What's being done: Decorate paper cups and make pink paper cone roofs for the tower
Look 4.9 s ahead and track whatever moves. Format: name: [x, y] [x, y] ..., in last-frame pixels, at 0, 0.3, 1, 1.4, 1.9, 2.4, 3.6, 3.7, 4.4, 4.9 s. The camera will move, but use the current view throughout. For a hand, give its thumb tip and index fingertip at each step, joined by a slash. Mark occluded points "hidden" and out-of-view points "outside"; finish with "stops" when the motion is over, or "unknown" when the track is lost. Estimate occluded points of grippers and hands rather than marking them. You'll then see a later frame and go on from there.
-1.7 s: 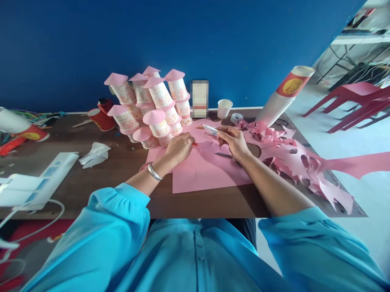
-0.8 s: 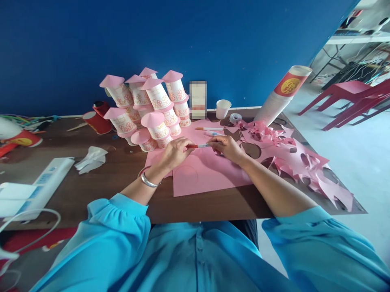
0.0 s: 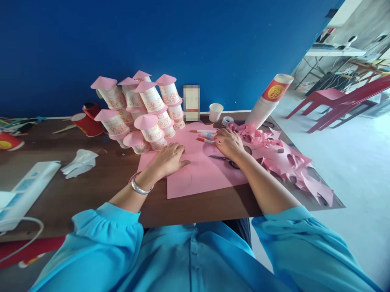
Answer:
left hand: [188, 161]/[184, 154] [188, 163]/[187, 157] [181, 157]/[183, 159] [183, 160]/[185, 160] [184, 160]/[185, 160] [184, 159]/[185, 159] [186, 166]/[184, 158] [187, 166]/[184, 160] stops
right hand: [216, 141]/[213, 140] [216, 139]/[213, 137] [196, 189]/[194, 171] [207, 188]/[195, 179] [208, 189]/[199, 180] [205, 188]/[204, 190] [203, 188]/[200, 186] [203, 187]/[199, 185] [200, 190]/[198, 190] [199, 171]/[200, 169]

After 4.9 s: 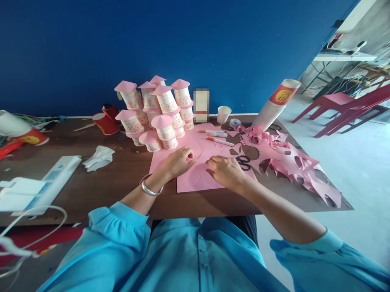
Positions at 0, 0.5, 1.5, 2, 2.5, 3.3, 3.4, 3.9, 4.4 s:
pink paper sheet with traced circles: [205, 174] [207, 174] [222, 172] hidden hidden [216, 171] stops
left hand: [192, 160]/[191, 159] [195, 163]/[191, 160] [191, 143]/[198, 148] [200, 169]/[207, 166] [188, 165]/[188, 168] [155, 152]/[143, 150] [155, 152]/[143, 151] [155, 149]/[145, 147] [154, 148]/[146, 146]
right hand: [208, 169]/[209, 167] [203, 161]/[202, 157] [214, 154]/[215, 152] unknown

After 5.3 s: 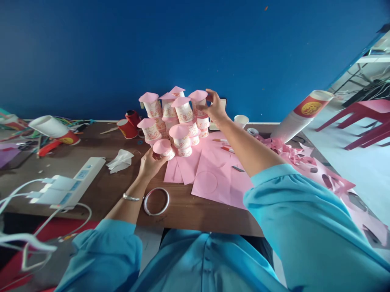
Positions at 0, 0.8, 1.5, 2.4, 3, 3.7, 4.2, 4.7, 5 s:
paper cup with pink cone roof: [163, 149] [186, 135] [218, 115] [206, 100] [202, 103] stops
paper cup with pink cone roof: [199, 102] [227, 140] [210, 164] stops
right hand: [193, 103]/[203, 87] [225, 143]/[230, 127] [225, 138]/[228, 115] [200, 111]/[205, 99] [196, 113]/[199, 100] [198, 114]/[199, 101] [200, 115]/[205, 100] [221, 136]/[220, 130] [222, 153]/[219, 147]

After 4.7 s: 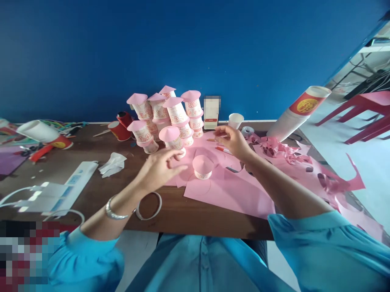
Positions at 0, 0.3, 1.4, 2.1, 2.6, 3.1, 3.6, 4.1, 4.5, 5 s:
paper cup with pink cone roof: [203, 166] [203, 167] hidden [160, 150] [160, 150] [159, 151] [158, 151] [159, 150] stops
left hand: [186, 164]/[183, 153] [201, 178]/[194, 161] unknown
right hand: [214, 137]/[213, 131] [216, 155]/[212, 148] [214, 165]/[211, 163] stops

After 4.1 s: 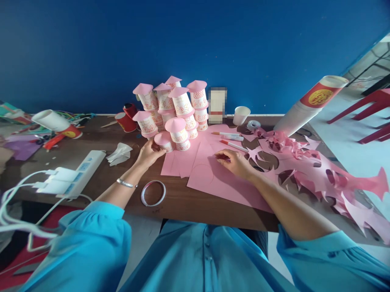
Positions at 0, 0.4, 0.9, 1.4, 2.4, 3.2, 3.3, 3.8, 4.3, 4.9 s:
thin white tape roll: [153, 193] [153, 193] [153, 193] [153, 193] [153, 193] [153, 193] [153, 193] [155, 192] [160, 176] [159, 169]
left hand: [168, 150]/[162, 139] [168, 147]/[160, 138] [168, 146]/[161, 138] [163, 150]/[158, 146] [175, 138]/[169, 134] [162, 154]/[162, 154] [164, 159]/[164, 158] [160, 202]/[157, 178] [166, 181]/[162, 164] [166, 175]/[163, 160]
right hand: [218, 159]/[214, 157] [218, 160]/[214, 157] [218, 160]/[214, 157] [219, 160]/[214, 157] [219, 160]/[215, 158] [218, 160]/[215, 158] [218, 160]/[216, 158] [223, 154]/[220, 152] [229, 169]/[223, 166] [243, 161]/[242, 165]

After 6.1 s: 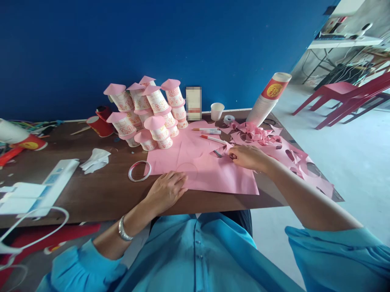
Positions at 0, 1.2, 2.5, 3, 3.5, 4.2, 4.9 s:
black-handled scissors: [219, 154] [219, 154] hidden hidden hidden [210, 161] [210, 166]
left hand: [184, 186]/[188, 179] [183, 186]/[186, 179] [184, 185]/[186, 179] [185, 187]/[185, 179] [184, 182]/[186, 178] [180, 176]/[172, 162] [181, 188]/[176, 179]
right hand: [236, 158]/[232, 161] [245, 155]/[241, 157] [242, 158]/[235, 150] [244, 156]/[239, 154] unknown

